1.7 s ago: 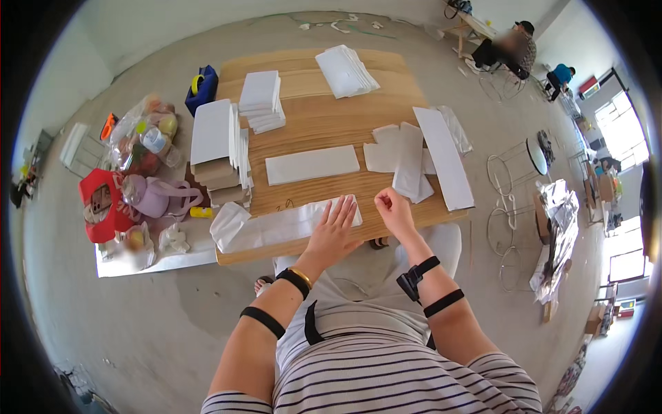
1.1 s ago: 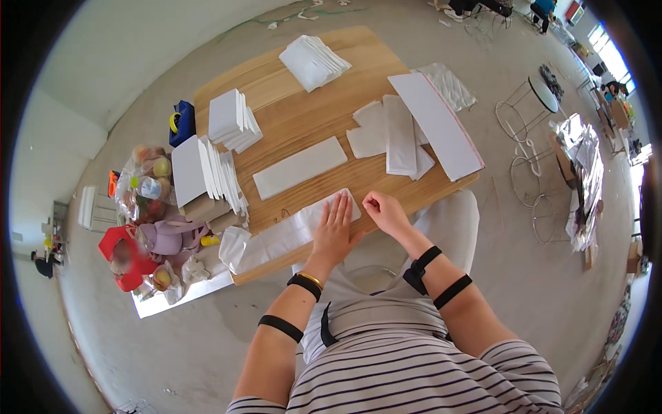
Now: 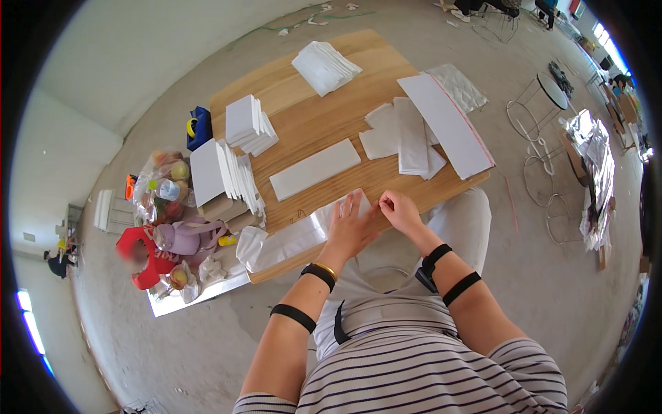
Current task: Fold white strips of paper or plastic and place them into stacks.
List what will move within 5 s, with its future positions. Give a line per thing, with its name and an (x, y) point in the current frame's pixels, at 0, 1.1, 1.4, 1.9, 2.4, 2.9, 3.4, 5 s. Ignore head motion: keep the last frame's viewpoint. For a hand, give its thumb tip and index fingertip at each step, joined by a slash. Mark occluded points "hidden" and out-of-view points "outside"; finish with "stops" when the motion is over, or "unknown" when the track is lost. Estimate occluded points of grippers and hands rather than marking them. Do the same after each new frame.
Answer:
white plastic strip: (302, 234) (299, 237) (317, 221) (339, 212) (353, 208) (354, 206) (356, 207) (367, 203)
left hand: (377, 232)/(375, 201) (245, 254)/(239, 253) (303, 222)/(297, 219) (330, 246)/(309, 233) (348, 247)/(327, 218) (350, 246)/(330, 218) (350, 247)/(327, 218) (366, 228)/(341, 200)
right hand: (381, 203)/(382, 203) (346, 208)/(347, 208) (324, 203)/(316, 213) (371, 189)/(368, 175) (388, 189)/(384, 175) (353, 225)/(344, 204) (342, 239)/(336, 209) (373, 211)/(373, 190)

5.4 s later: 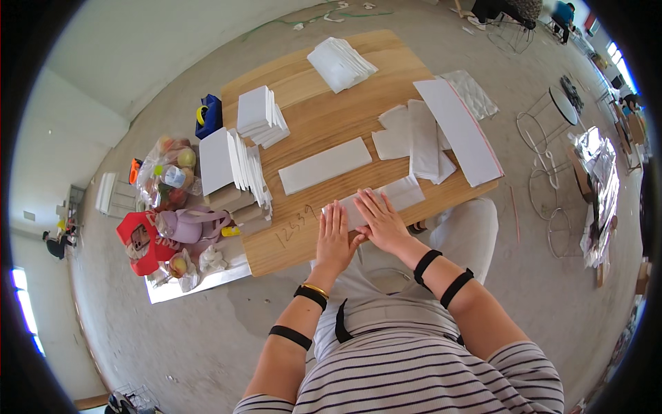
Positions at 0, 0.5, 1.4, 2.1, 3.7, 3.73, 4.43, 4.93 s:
white plastic strip: (373, 204) (370, 203) (394, 193) (386, 206) (386, 206) (386, 206) (386, 206) (390, 199)
white plastic strip: (325, 166) (325, 166) (328, 161) (301, 206) (312, 232) (312, 231) (322, 223) (322, 225)
left hand: (364, 235)/(341, 206) (348, 210)/(336, 187) (318, 164)/(317, 162) (279, 218)/(279, 214) (318, 260)/(297, 247) (320, 261)/(298, 244) unknown
right hand: (358, 227)/(356, 198) (372, 212)/(374, 186) (389, 206)/(389, 197) (325, 201)/(325, 201) (362, 216)/(370, 214) (362, 216)/(369, 213) (370, 204)/(378, 195) (415, 190)/(424, 184)

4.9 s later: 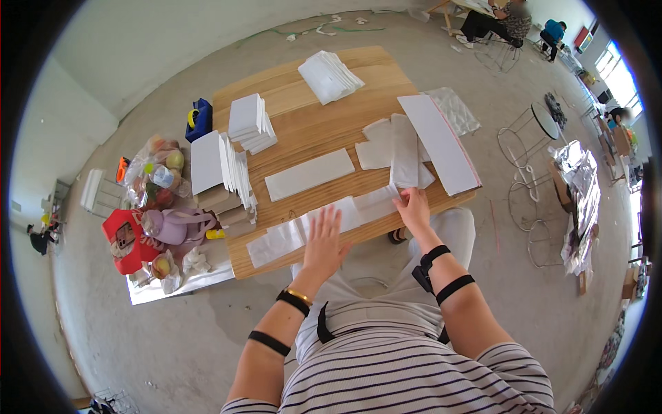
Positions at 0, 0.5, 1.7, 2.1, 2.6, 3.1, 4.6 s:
white plastic strip: (370, 206) (371, 205) (319, 224) (343, 216) (347, 215) (340, 216) hidden
white plastic strip: (304, 231) (304, 232) (291, 238) (295, 235) (296, 234) (292, 237) (337, 216)
left hand: (349, 242)/(336, 210) (367, 235)/(355, 204) (331, 246)/(301, 217) (356, 235)/(340, 198) (362, 237)/(353, 205) (349, 236)/(338, 205) (326, 249)/(306, 224)
right hand: (394, 200)/(403, 195) (394, 199)/(400, 195) (327, 221)/(326, 206) (369, 208)/(372, 206) (367, 216)/(368, 216) (367, 216)/(368, 215) (368, 200)/(367, 196)

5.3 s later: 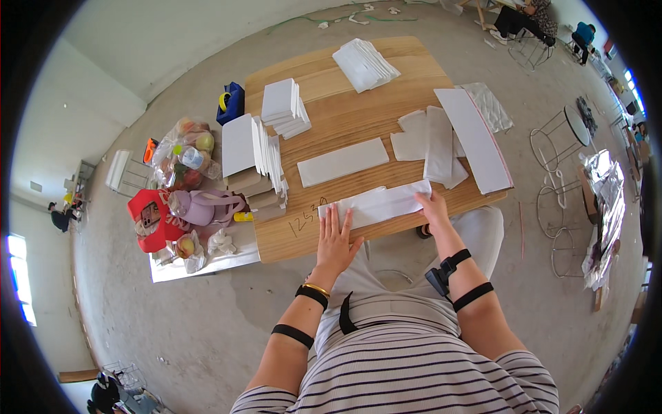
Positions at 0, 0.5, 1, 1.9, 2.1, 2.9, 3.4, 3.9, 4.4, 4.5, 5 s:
white plastic strip: (375, 205) (377, 204) (375, 205) (375, 203) (380, 200) (394, 199) (380, 204) stops
right hand: (416, 193)/(415, 191) (419, 190)/(418, 190) (393, 207)/(396, 184) (368, 224)/(359, 199) (370, 220)/(363, 195) (380, 216)/(374, 194) (358, 231)/(355, 200) (389, 209)/(396, 179) (409, 209)/(413, 192) (404, 209)/(407, 198) (381, 209)/(391, 206)

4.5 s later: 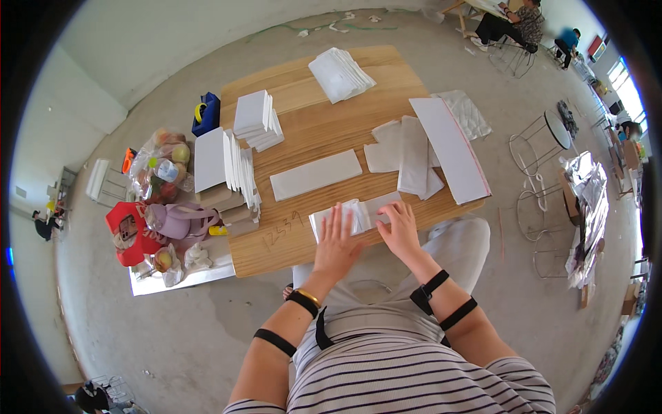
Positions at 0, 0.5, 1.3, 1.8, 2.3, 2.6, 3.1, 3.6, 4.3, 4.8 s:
white plastic strip: (316, 174) (316, 174) (316, 174) (316, 174) (316, 174) (316, 174) (316, 174) (320, 173) (319, 173) (329, 165)
left hand: (362, 245)/(347, 211) (342, 252)/(326, 221) (343, 251)/(329, 220) (341, 244)/(330, 212) (334, 245)/(318, 201) (333, 244)/(315, 201) (336, 198)/(327, 174) (331, 197)/(314, 175) (332, 203)/(320, 178) (313, 191)/(301, 171)
right hand: (377, 221)/(380, 210) (354, 221)/(364, 218) (361, 218)/(367, 214) (372, 218)/(374, 195) (353, 237)/(338, 199) (350, 238)/(337, 204) (363, 221)/(365, 197) (365, 219)/(368, 200) (360, 218)/(361, 205) (357, 205)/(359, 194)

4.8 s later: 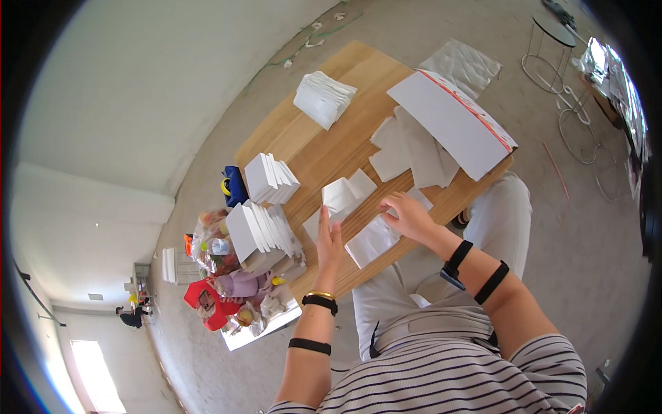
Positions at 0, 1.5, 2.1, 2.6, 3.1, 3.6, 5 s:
white plastic strip: (385, 230) (408, 208) (408, 208) (408, 208) (412, 207) (395, 221) (387, 233)
white plastic strip: (338, 197) (336, 278) (341, 267) (341, 264) (339, 266) (333, 269) (335, 269)
left hand: (339, 221)/(325, 206) (329, 289)/(309, 282) (367, 283)/(341, 264) (363, 278)/(335, 259) (413, 245)/(394, 215) (406, 246)/(382, 219) (412, 244)/(387, 215)
right hand: (383, 219)/(381, 207) (383, 230)/(387, 226) (397, 233)/(406, 229) (400, 231)/(412, 230) (435, 197)/(442, 191) (411, 205)/(415, 198) (418, 199)/(429, 200)

